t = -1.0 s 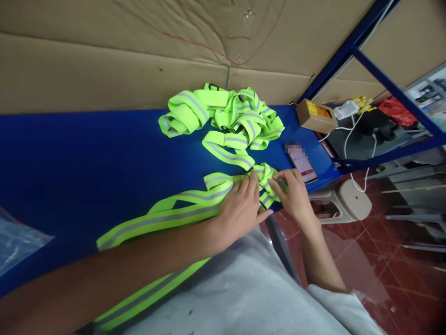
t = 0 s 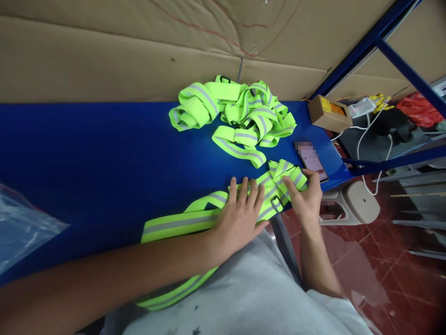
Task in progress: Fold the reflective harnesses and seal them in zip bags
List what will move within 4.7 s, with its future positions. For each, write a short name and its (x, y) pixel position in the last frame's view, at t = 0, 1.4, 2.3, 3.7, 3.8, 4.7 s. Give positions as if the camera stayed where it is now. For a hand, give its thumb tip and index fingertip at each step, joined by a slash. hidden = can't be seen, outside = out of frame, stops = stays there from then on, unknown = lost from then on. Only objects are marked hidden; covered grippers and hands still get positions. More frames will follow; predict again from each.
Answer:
neon green reflective harness: (223, 209) (237, 203) (265, 195) (280, 188) (282, 186) (254, 202)
left hand: (267, 220)/(264, 187) (270, 218)/(261, 185) (258, 229)/(255, 192) (275, 253)/(286, 210) (259, 246)/(272, 216) (241, 233)/(242, 213)
right hand: (285, 177)/(300, 171) (274, 186)/(274, 169) (266, 186)/(274, 178) (284, 180)/(282, 166) (289, 175)/(283, 165) (265, 191)/(256, 174)

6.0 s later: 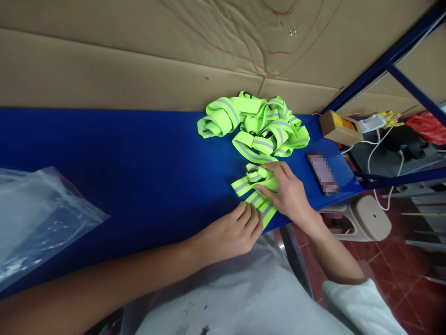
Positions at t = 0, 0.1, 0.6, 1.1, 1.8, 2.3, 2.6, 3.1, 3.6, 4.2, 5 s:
neon green reflective harness: (256, 191) (248, 188) (242, 181) (241, 184) (254, 189) (240, 187) (245, 181) (234, 177) (226, 178) (243, 171) (247, 167)
clear zip bag: hidden hidden hidden hidden hidden hidden hidden hidden hidden outside (198, 179)
empty clear zip bag: hidden hidden hidden hidden hidden hidden hidden hidden hidden (19, 209) (157, 169)
left hand: (254, 229)/(262, 214) (254, 223)/(262, 210) (248, 212)/(253, 201) (248, 211)/(252, 202) (247, 196)/(257, 177) (240, 211)/(249, 180) (240, 192)/(251, 173) (241, 182)/(234, 160) (221, 150)/(215, 142) (80, 239)/outside (226, 206)/(225, 153)
right hand: (257, 186)/(260, 168) (254, 185)/(249, 171) (245, 190)/(234, 182) (242, 190)/(240, 166) (248, 208)/(254, 170) (258, 198)/(241, 193) (255, 192)/(244, 176) (225, 194)/(238, 170) (217, 182)/(218, 168) (234, 174)/(234, 161) (237, 165)/(237, 154)

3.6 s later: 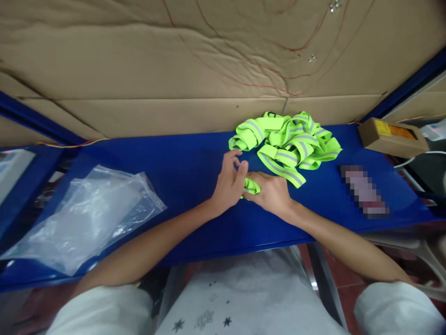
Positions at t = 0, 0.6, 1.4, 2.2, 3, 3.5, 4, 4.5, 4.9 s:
neon green reflective harness: (250, 187) (265, 181) (269, 178) (272, 196) (269, 197) (268, 195) (268, 197) (263, 197) (259, 194)
clear zip bag: hidden (115, 205) (227, 186) (215, 196) (223, 200) (222, 198) (223, 193) (224, 197) (221, 194)
empty clear zip bag: hidden (129, 196) (198, 176) (201, 172) stops
left hand: (245, 162)/(242, 156) (152, 220)/(126, 178) (249, 212)/(250, 165) (265, 220)/(266, 171) (267, 231)/(274, 179) (259, 210)/(264, 173) (261, 213)/(263, 175) (262, 210)/(259, 173) (261, 213)/(253, 171)
right hand: (242, 190)/(244, 178) (256, 183)/(257, 172) (259, 176)/(261, 166) (257, 195)/(261, 188) (257, 197)/(260, 195) (255, 195)/(257, 189) (255, 193)/(257, 182) (252, 190)/(261, 185) (257, 195)/(249, 179)

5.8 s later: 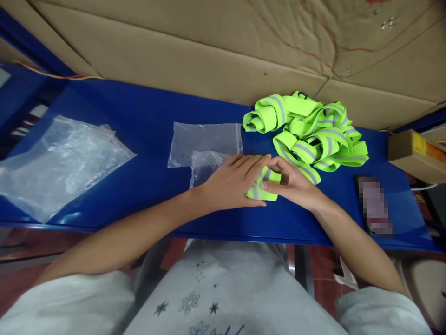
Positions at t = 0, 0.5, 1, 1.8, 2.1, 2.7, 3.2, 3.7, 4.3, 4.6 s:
neon green reflective harness: (263, 185) (261, 186) (238, 180) (232, 179) (223, 177) (240, 188) (247, 185) (247, 182) (250, 189) (249, 185)
clear zip bag: (223, 175) (225, 174) (228, 176) (230, 176) (225, 174) (245, 183) (248, 177) (247, 176) (251, 183) (250, 180)
left hand: (265, 203)/(271, 159) (264, 198)/(273, 158) (260, 199)/(274, 162) (251, 198)/(263, 161) (247, 190)/(256, 162) (265, 180)/(259, 149) (248, 141)/(249, 150) (249, 141)/(250, 147) (255, 150)/(257, 157) (249, 146)/(252, 152)
right hand: (259, 185)/(263, 171) (262, 186)/(256, 173) (260, 185)/(268, 174) (270, 180)/(254, 176) (268, 179)/(254, 174) (265, 193)/(263, 156) (289, 169)/(283, 168) (286, 167)/(287, 168) (283, 168)/(284, 172) (286, 170)/(283, 170)

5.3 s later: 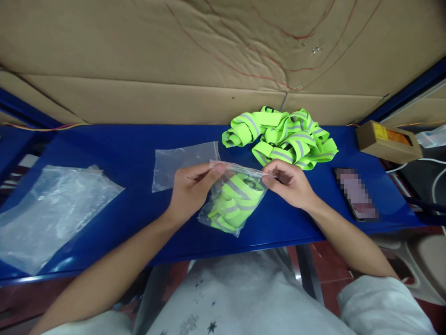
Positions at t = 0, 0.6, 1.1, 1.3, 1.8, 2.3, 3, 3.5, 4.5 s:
neon green reflective harness: hidden hidden hidden hidden hidden (210, 237) hidden hidden (144, 132)
clear zip bag: hidden hidden hidden hidden hidden (208, 233) hidden hidden (148, 129)
left hand: (225, 166)/(229, 165) (231, 172)/(236, 171) (238, 180)/(243, 180) (240, 181)/(245, 183) (244, 186)/(248, 187) (248, 191)/(245, 193) (236, 177)/(243, 185) (244, 202)/(230, 147) (133, 143)/(136, 123)
right hand: (262, 180)/(263, 180) (259, 184)/(261, 185) (256, 189)/(258, 189) (256, 189)/(258, 190) (255, 192)/(259, 193) (249, 192)/(251, 194) (252, 189)/(255, 190) (271, 171)/(270, 176) (242, 220)/(241, 223)

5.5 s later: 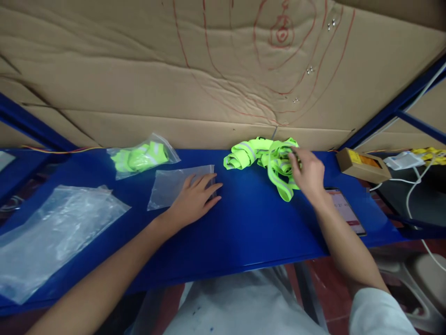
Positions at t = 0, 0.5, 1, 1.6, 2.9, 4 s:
tangled neon green reflective harnesses: (272, 161) (294, 148) (267, 147) (246, 155) (242, 158) (251, 145)
left hand: (219, 196)/(222, 186) (281, 165)/(269, 116) (252, 122)/(250, 123) (247, 124)/(245, 114) (176, 81)/(171, 68) (213, 123)/(235, 98)
right hand: (291, 155)/(287, 148) outside (361, 42)/outside (257, 139)/(257, 95) (251, 148)/(252, 137) (256, 143)/(251, 119)

